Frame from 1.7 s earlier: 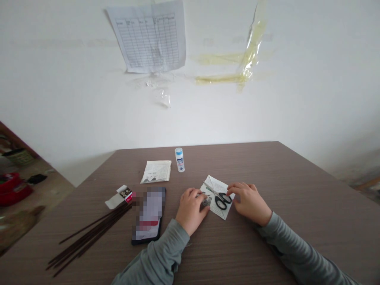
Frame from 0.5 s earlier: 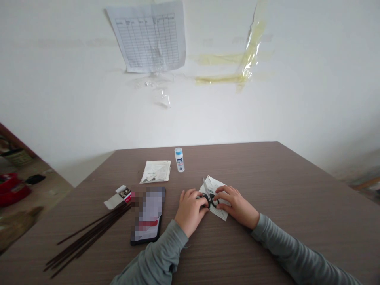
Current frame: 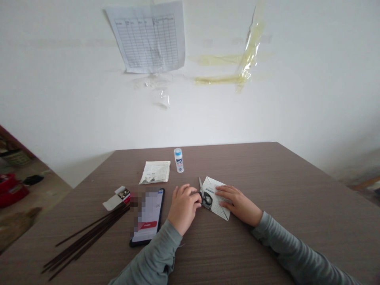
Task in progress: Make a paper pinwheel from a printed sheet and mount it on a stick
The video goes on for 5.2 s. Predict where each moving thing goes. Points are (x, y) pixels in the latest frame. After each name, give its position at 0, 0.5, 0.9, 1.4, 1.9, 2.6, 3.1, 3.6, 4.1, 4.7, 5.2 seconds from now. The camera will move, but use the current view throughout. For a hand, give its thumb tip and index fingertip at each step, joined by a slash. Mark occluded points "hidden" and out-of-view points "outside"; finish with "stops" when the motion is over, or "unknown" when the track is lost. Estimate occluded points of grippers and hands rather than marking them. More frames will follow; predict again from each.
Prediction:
black-handled scissors: (204, 195) (184, 193) (177, 183) (175, 177) stops
glue bottle with blue top: (179, 162) (179, 162) (179, 162) (179, 162) (179, 162) (179, 162) (179, 162) (179, 162) (181, 162) (198, 175) (208, 178)
clear plastic cap: (178, 151) (178, 151) (178, 151) (178, 151) (178, 151) (178, 151) (178, 151) (178, 151) (181, 153) (197, 165) (203, 169)
left hand: (195, 203)/(202, 206) (174, 203)/(181, 206) (170, 190)/(174, 194) (169, 185)/(170, 187) (172, 185)/(175, 185) (202, 207)/(205, 194) (194, 203)/(197, 190) (181, 155)/(181, 152) (185, 156)/(184, 153) (200, 169)/(199, 168) (208, 174)/(205, 165)
right hand: (219, 203)/(211, 196) (219, 203)/(212, 195) (219, 203)/(212, 196) (220, 204)/(212, 197) (219, 203)/(212, 196) (214, 204)/(205, 192) (215, 201)/(208, 189) (223, 193)/(216, 187) (223, 192)/(217, 188) (221, 191)/(215, 189) (211, 189)/(206, 180)

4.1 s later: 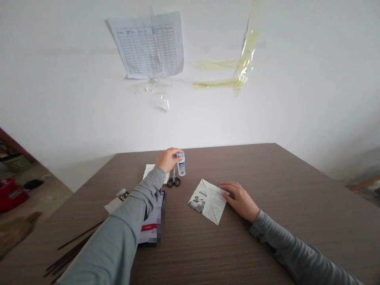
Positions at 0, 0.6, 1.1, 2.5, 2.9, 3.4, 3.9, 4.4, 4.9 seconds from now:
glue bottle with blue top: (181, 165) (197, 177) (207, 180) (214, 179) (216, 176) (216, 177) (220, 177) (223, 180) (222, 181)
clear plastic cap: (180, 155) (195, 168) (201, 171) (184, 171) (185, 174) (185, 177) stops
left hand: (184, 158)/(183, 156) (199, 171)/(198, 170) (206, 176)/(204, 167) (184, 174)/(186, 170) (187, 176)/(189, 173) (184, 183)/(181, 181) (200, 203)/(204, 193) (202, 210)/(207, 201) (200, 209)/(201, 196)
right hand: (221, 193)/(216, 190) (219, 192)/(214, 190) (209, 190)/(205, 181) (214, 187)/(215, 180) (217, 186)/(217, 178) (216, 187)/(217, 180) (216, 186)/(219, 179) (217, 189)/(222, 183) (227, 192)/(219, 183)

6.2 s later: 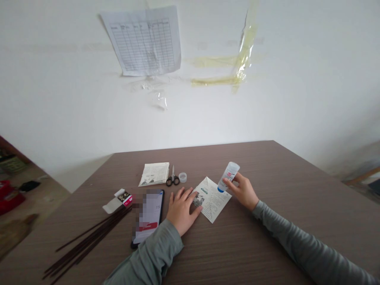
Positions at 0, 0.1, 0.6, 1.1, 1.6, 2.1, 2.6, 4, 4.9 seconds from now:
glue bottle with blue top: (229, 177) (222, 179) (216, 181) (213, 184) (214, 181) (212, 183) (211, 184) (210, 184) (222, 175)
right hand: (221, 176)/(224, 182) (214, 178)/(219, 183) (209, 185)/(215, 186) (208, 192)/(213, 190) (208, 189)/(210, 189) (207, 192)/(209, 190) (207, 192)/(208, 191) (205, 193)/(206, 191) (213, 180)/(215, 182)

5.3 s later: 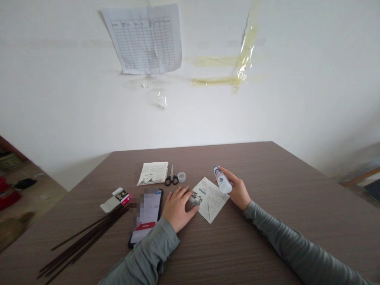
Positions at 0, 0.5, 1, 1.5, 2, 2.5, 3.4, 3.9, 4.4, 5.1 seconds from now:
printed paper square with diagonal cuts: (208, 199) (208, 199) (208, 199) (208, 199) (208, 200) (200, 201) (198, 201) (199, 200) (204, 197) (204, 197)
glue bottle with blue top: (222, 180) (224, 171) (222, 173) (222, 174) (222, 174) (211, 168) (189, 166) stops
left hand: (194, 206)/(196, 193) (195, 207)/(196, 193) (195, 207)/(197, 193) (194, 207)/(195, 193) (194, 207)/(195, 194) (187, 208)/(188, 195) (183, 209)/(187, 194) (185, 207)/(188, 194) (194, 207)/(194, 195) (193, 207)/(193, 194)
right hand: (216, 181)/(214, 169) (224, 173)/(219, 168) (223, 178)/(214, 174) (220, 177)/(226, 171) (219, 180)/(220, 174) (207, 176)/(207, 169) (188, 174)/(186, 166) (199, 176)/(196, 165) (213, 204)/(210, 205) (211, 212)/(206, 207)

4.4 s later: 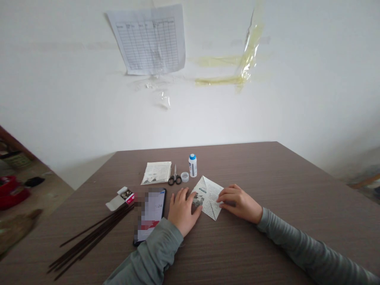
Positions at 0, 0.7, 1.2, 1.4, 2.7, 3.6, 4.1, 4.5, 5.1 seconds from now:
left hand: (198, 207)/(198, 194) (197, 206)/(197, 194) (197, 206)/(197, 194) (198, 206)/(197, 194) (197, 207)/(197, 194) (202, 208)/(204, 198) (201, 209)/(206, 196) (202, 210)/(210, 197) (202, 210)/(210, 198)
right hand: (217, 204)/(214, 205) (215, 212)/(210, 207) (213, 213)/(211, 206) (213, 217)/(211, 206) (217, 200)/(215, 206) stops

